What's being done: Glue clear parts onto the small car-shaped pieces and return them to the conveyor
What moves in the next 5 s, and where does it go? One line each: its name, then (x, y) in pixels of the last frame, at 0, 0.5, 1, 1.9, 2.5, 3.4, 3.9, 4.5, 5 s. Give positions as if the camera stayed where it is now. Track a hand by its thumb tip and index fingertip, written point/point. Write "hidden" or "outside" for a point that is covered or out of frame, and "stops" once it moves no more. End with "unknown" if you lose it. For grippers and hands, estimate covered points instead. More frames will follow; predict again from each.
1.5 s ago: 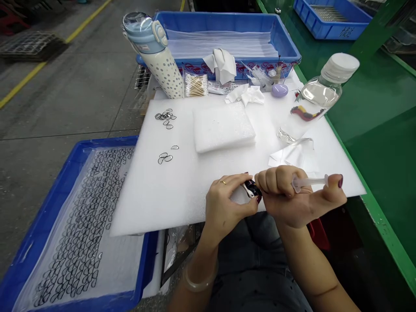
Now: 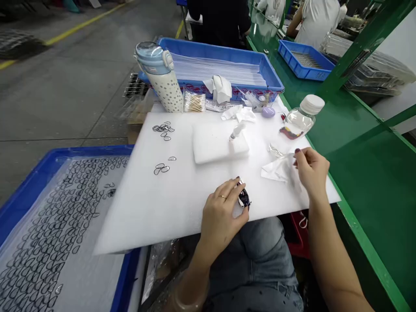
white wiping tissue: (280, 168) (299, 175) (359, 144) (318, 146) (344, 98) (257, 182) (252, 183) (308, 193) (294, 191)
clear plastic bottle with white cap: (298, 123) (298, 123) (298, 123) (334, 124) (298, 122) stops
left hand: (242, 203)/(246, 185) (168, 170)/(174, 164) (196, 183)/(197, 185) (197, 186)/(203, 186) (239, 187)/(240, 185) (232, 188)/(230, 185) (234, 190)/(231, 187) (238, 197)/(239, 192) (244, 196)/(245, 192)
right hand: (294, 151)/(293, 160) (304, 156)/(304, 162) (395, 117)/(368, 137) (338, 124)/(336, 127) (366, 68)/(362, 87) (247, 188)/(244, 187) (254, 189)/(248, 189) (330, 175)/(326, 183) (304, 171)/(301, 185)

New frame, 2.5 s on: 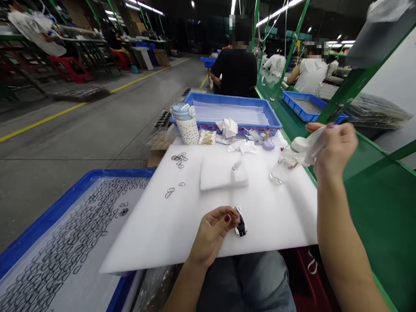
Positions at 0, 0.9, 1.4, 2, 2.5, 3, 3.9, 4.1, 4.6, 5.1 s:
white wiping tissue: (313, 146) (249, 214) (246, 214) (308, 227) (289, 224) (282, 220) (262, 222) (259, 223) (258, 223) (261, 221)
small clear part with black rim: (234, 217) (232, 216) (233, 216) (238, 222) (241, 223) hidden hidden hidden hidden hidden
left hand: (234, 215)/(236, 214) (227, 216)/(227, 213) (229, 218)/(228, 215) (234, 226)/(235, 221) (240, 226)/(242, 221) (235, 224)/(238, 215) (240, 233)/(244, 208) (243, 232)/(239, 209) (237, 225)/(239, 210) (236, 228)/(240, 210)
right hand: (329, 125)/(330, 136) (241, 216)/(237, 216) (248, 219)/(242, 218) (328, 209)/(326, 217) (297, 203)/(296, 218) (248, 221)/(255, 227) (251, 221)/(255, 227) (252, 223)/(254, 225) (251, 222)/(254, 225) (257, 221)/(257, 221)

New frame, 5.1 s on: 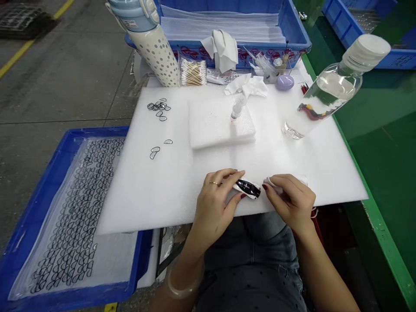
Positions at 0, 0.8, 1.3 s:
white wiping tissue: (272, 184) (265, 180) (293, 154)
left hand: (241, 190)/(246, 172) (243, 191)/(242, 179) (245, 192)/(242, 177)
right hand: (266, 185)/(267, 185) (260, 187)/(255, 181) (289, 166)/(288, 151)

